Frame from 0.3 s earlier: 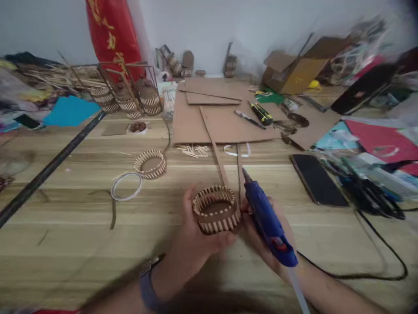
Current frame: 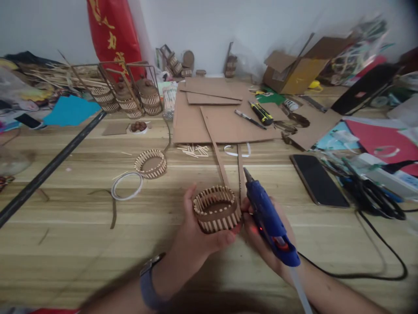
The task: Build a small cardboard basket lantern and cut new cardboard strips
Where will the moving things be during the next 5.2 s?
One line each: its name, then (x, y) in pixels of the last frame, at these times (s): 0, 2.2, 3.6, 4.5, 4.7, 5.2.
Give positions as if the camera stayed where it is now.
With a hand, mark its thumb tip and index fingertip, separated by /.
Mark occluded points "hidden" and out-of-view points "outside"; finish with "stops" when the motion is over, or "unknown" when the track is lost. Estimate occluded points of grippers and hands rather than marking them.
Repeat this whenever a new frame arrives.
blue hot glue gun: (270, 220) (271, 201) (265, 202) (268, 212) (276, 210) (270, 213)
round cardboard and stick basket: (216, 209) (219, 212) (202, 181) (199, 170) stops
round cardboard and stick basket: (151, 163) (151, 163) (151, 163) (172, 172) (185, 184) (192, 188)
left hand: (233, 234)/(192, 184) (233, 240)/(192, 182) (207, 201)/(195, 165) (175, 188)/(169, 189) (188, 201)/(182, 199) (198, 214)/(191, 217)
right hand: (242, 213)/(246, 208) (243, 204)/(247, 205) (241, 203)/(247, 202) (241, 213)/(242, 212) (252, 217)/(247, 218) (249, 224)/(253, 230)

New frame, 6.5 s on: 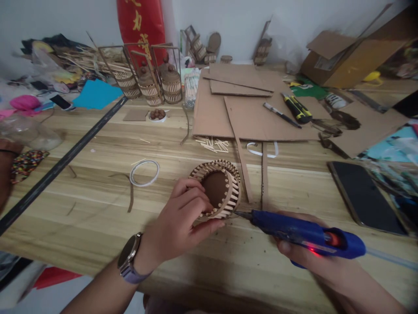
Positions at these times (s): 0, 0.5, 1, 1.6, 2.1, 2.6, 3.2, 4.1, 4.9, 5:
blue hot glue gun: (306, 235) (306, 237) (307, 237) (308, 238) (320, 224) (307, 227) (307, 224) hidden (308, 216) (315, 227)
round cardboard and stick basket: (216, 190) (215, 190) (215, 190) (216, 191) (221, 197) (238, 212) (245, 215) (246, 216) (228, 203) (226, 203)
left hand: (224, 221)/(211, 218) (224, 221)/(211, 219) (223, 220)/(210, 220) (222, 220)/(209, 219) (225, 223)/(216, 222) (241, 239)/(233, 239) (246, 243)/(240, 242) (250, 248)/(239, 232) (224, 210)/(224, 219) (221, 209)/(221, 219)
right hand: (272, 239)/(271, 231) (273, 239)/(273, 219) unknown

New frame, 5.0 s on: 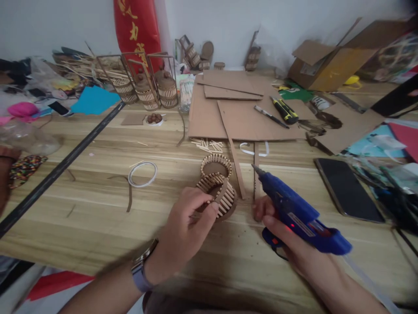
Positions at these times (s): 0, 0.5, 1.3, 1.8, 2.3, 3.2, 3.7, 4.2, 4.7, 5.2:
blue hot glue gun: (295, 214) (278, 246) (267, 248) (268, 249) (270, 248) (268, 245) (279, 238) (281, 234) (285, 239) (282, 235)
round cardboard and stick basket: (217, 196) (214, 202) (213, 204) (211, 203) (210, 202) (211, 206) (209, 199) stops
left hand: (214, 202)/(214, 212) (208, 199)/(209, 217) (214, 201)/(215, 216) (211, 201)/(211, 216) (212, 203)/(212, 220) (212, 199)/(212, 216) (212, 204)/(214, 220) stops
right hand: (260, 212)/(264, 215) (250, 238)/(252, 250) (248, 233)/(252, 245) (248, 235)/(255, 249) (248, 231)/(250, 246) (249, 227)/(250, 244) (254, 234)/(255, 250) (253, 241)/(255, 255) (252, 236)/(257, 250) (253, 242)/(256, 254)

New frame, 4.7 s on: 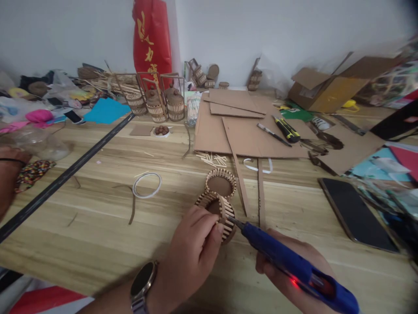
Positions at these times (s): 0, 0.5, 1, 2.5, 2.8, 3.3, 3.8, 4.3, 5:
blue hot glue gun: (294, 265) (291, 261) (291, 262) (291, 261) (292, 265) (287, 276) (301, 261) (290, 257) (298, 241)
round cardboard and stick basket: (216, 217) (215, 214) (215, 215) (214, 213) (215, 215) (215, 214) (227, 227) (231, 232) (233, 229)
left hand: (219, 225)/(222, 238) (218, 224)/(221, 236) (217, 224)/(221, 236) (216, 225)/(223, 234) (217, 225)/(221, 234) (216, 224)/(221, 232) (229, 236)/(231, 246) (247, 244)/(249, 257) (242, 234)/(245, 248)
right hand: (259, 260)/(264, 276) (260, 267)/(264, 280) (260, 266)/(264, 281) (262, 270)/(264, 283) (260, 269)/(262, 281) (261, 261)/(265, 278) (251, 241)/(258, 244) (256, 240)/(258, 240) (258, 230)/(261, 234)

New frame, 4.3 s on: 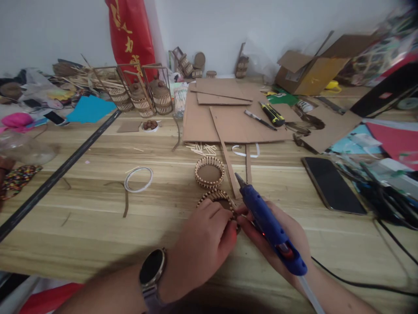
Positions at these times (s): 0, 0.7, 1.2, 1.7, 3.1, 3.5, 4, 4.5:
blue hot glue gun: (270, 226) (278, 213) (282, 208) (273, 207) (289, 243) (280, 250) stops
left hand: (232, 220)/(235, 231) (228, 213)/(232, 224) (225, 209)/(226, 222) (226, 212)/(230, 198) (222, 205)/(228, 192) (223, 207)/(229, 192) stops
right hand: (241, 216)/(243, 216) (244, 207)/(247, 211) (250, 207)/(251, 211) (239, 206)/(244, 206) (261, 230)/(264, 242) (259, 236)/(263, 252) stops

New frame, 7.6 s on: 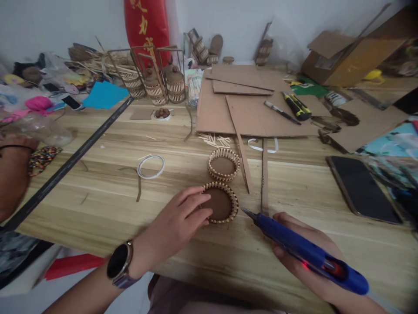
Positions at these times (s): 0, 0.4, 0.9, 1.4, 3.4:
blue hot glue gun: (306, 251) (304, 249) (307, 251) (333, 233) hidden
round cardboard and stick basket: (219, 203) (219, 202) (220, 201) (239, 200) (237, 192)
left hand: (206, 217)/(212, 212) (208, 216)/(213, 215) (225, 222)/(222, 222) (247, 207)/(241, 215) (246, 209)/(242, 213)
right hand: (271, 241)/(274, 244) (272, 244)/(278, 252) (273, 249)/(277, 249) (276, 222)/(262, 210) unknown

